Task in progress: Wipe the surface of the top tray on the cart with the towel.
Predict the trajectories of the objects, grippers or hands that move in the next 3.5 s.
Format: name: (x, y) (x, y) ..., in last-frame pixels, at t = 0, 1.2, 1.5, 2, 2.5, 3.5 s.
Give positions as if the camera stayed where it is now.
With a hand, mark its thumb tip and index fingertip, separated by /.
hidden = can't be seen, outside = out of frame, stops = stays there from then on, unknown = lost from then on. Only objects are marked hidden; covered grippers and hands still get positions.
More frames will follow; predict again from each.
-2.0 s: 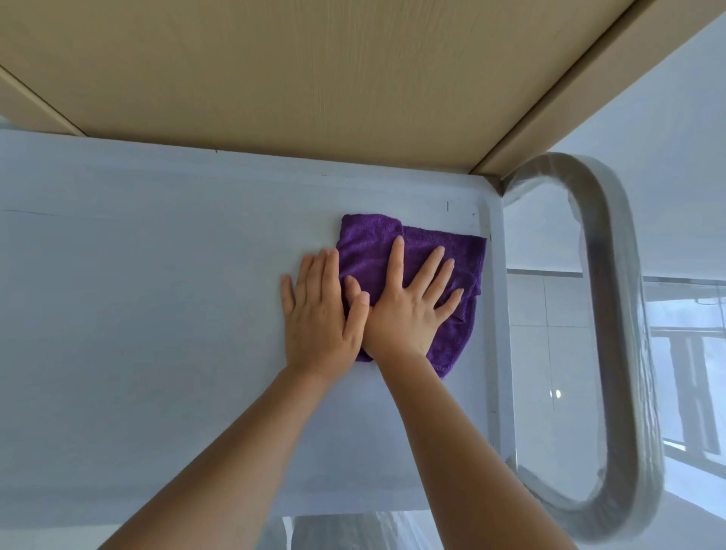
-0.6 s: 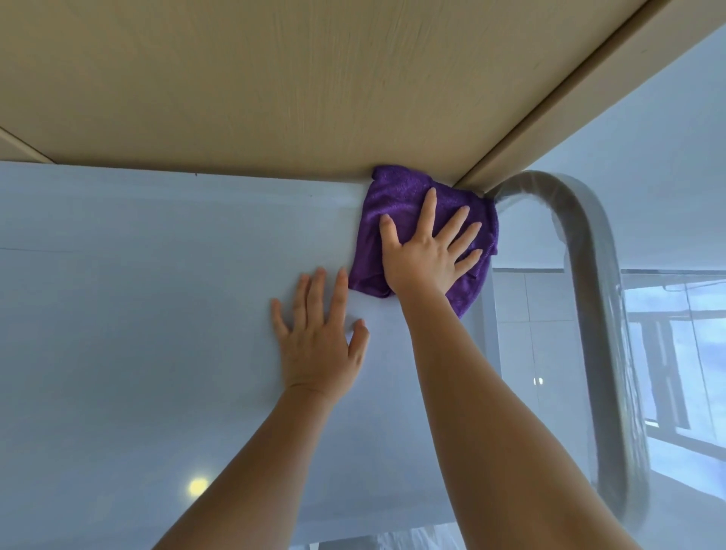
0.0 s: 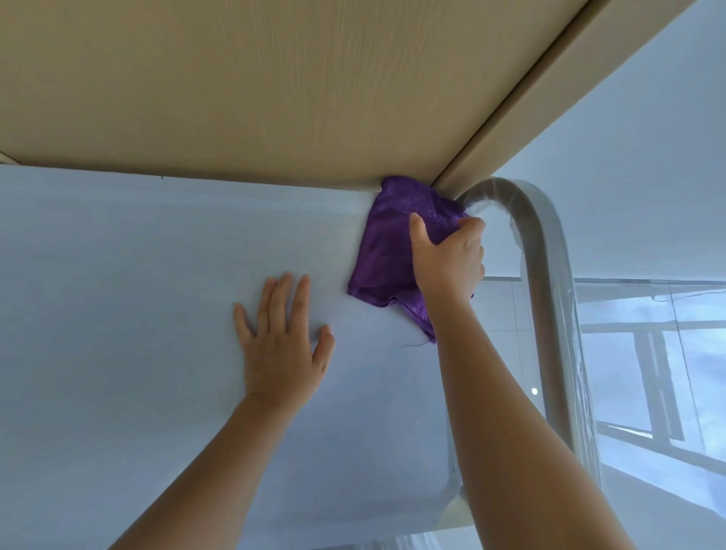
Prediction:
purple towel: (406, 249) (417, 250) (424, 269) (429, 325) (421, 398) (418, 425)
left hand: (319, 324)/(299, 278) (387, 327)/(380, 280) (385, 330)/(390, 284) (401, 343)/(402, 294) (405, 356)/(404, 305) (370, 459)/(354, 399)
right hand: (417, 214)/(458, 222) (441, 227)/(452, 247) (444, 252)/(454, 269) (445, 311)/(471, 305) (432, 383)/(476, 371) (422, 420)/(466, 401)

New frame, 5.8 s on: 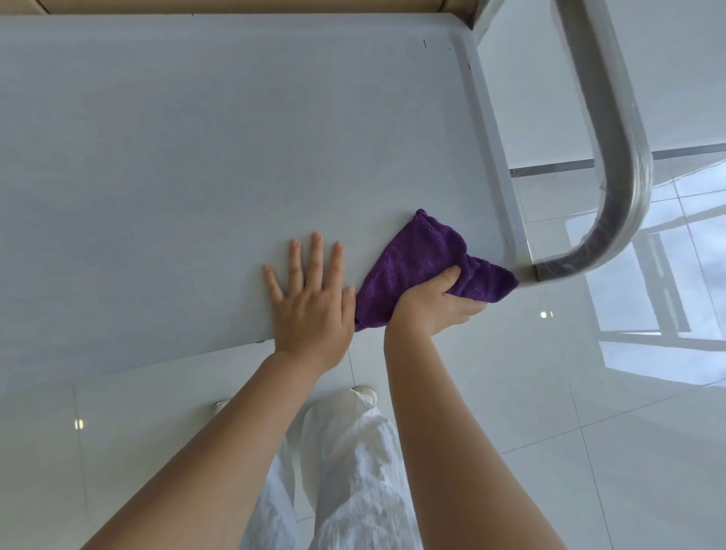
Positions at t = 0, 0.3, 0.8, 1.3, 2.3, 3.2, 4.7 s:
purple towel: (431, 268) (406, 274) (398, 271) (350, 278) (210, 307) (61, 343) outside
left hand: (346, 289)/(334, 255) (331, 278)/(334, 238) (183, 339)/(170, 305) (176, 337)/(173, 297) outside outside outside
right hand: (459, 271)/(482, 291) (418, 270)/(449, 293) (414, 272)/(441, 296) (363, 279)/(392, 302) (212, 307)/(267, 330) (43, 343)/(89, 360) outside

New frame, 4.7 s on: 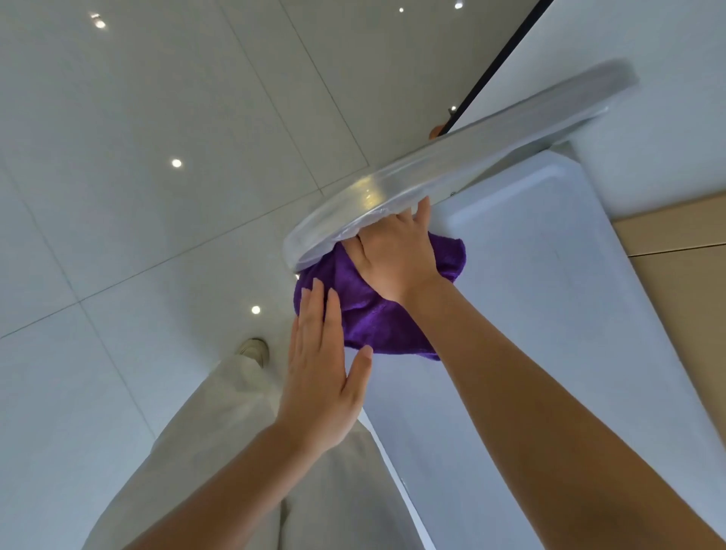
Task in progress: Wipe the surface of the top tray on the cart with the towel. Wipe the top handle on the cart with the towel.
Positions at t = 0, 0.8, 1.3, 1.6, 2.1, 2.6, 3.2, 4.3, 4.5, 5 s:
purple towel: (374, 297) (421, 252) (489, 224) (523, 203) (530, 204) (498, 225) (430, 299) (370, 167) (403, 154) (439, 133)
left hand: (366, 342)/(328, 285) (395, 294)/(369, 248) (439, 275)/(418, 225) (438, 280)/(420, 230) (441, 282)/(422, 231) (445, 286)/(420, 230) (437, 352)/(453, 298) (317, 146)/(340, 120) (323, 145)/(356, 124) (342, 86)/(401, 127)
right hand: (348, 224)/(366, 235) (387, 204)/(402, 221) (460, 176)/(471, 194) (494, 160)/(503, 173) (469, 174)/(500, 178) (448, 197)/(446, 207) (475, 280)/(436, 311) (315, 201)/(364, 158) (342, 176)/(402, 141) (384, 151)/(437, 110)

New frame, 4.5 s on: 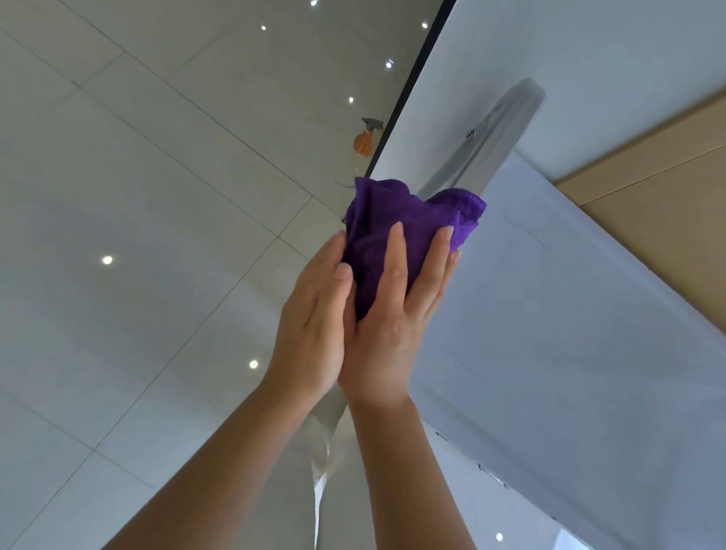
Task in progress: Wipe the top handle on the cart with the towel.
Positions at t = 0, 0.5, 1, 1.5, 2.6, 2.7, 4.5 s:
purple towel: (403, 232) (422, 202) (474, 137) (492, 110) (486, 125) (492, 125) (512, 144)
left hand: (344, 261)/(349, 221) (353, 219)/(391, 212) (460, 184)/(435, 180) (472, 212)/(425, 231) (451, 249)/(414, 283) (449, 248)/(417, 286) (457, 196)/(429, 194)
right hand: (355, 266)/(400, 225) (383, 234)/(410, 183) (453, 154)/(473, 102) (495, 91)/(486, 85) (495, 112)/(501, 111) (501, 108)/(494, 109) (546, 120)/(478, 133)

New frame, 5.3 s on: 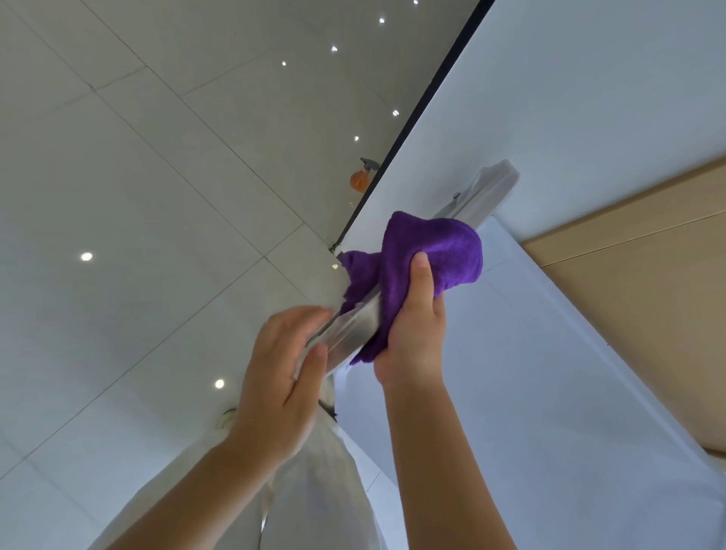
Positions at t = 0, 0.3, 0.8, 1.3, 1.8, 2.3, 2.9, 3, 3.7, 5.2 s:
purple towel: (414, 263) (411, 269) (364, 312) (330, 338) (324, 353) (339, 397) (382, 419) (402, 443) outside outside
left hand: (320, 335)/(337, 304) (314, 367)/(320, 333) (321, 359)/(303, 330) (266, 405)/(279, 376) (315, 414)/(288, 346) (325, 440)/(318, 406) (349, 469)/(343, 401) (375, 495)/(375, 423) outside outside
right hand: (413, 256)/(394, 257) (409, 261)/(398, 264) (325, 321)/(349, 310) (271, 363)/(330, 343) (313, 371)/(333, 361) (386, 443)/(381, 378) (324, 428)/(349, 378) (345, 448)/(371, 398) outside outside

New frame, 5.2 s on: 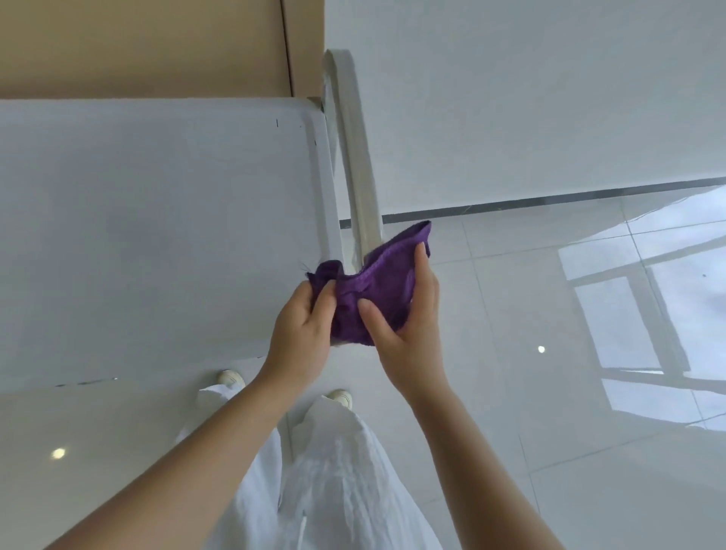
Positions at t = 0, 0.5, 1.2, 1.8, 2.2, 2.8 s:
purple towel: (372, 289) (369, 296) (366, 284) (367, 228) (355, 177) (343, 106)
left hand: (330, 279)/(339, 304) (327, 280)/(316, 285) (332, 294)/(323, 261) (337, 286)/(325, 251) (340, 281)/(327, 252) (345, 279)/(329, 248)
right hand: (359, 300)/(413, 241) (336, 313)/(388, 262) (341, 292)/(379, 259) (345, 227)/(373, 195) (340, 172)/(360, 152) (321, 86)/(348, 78)

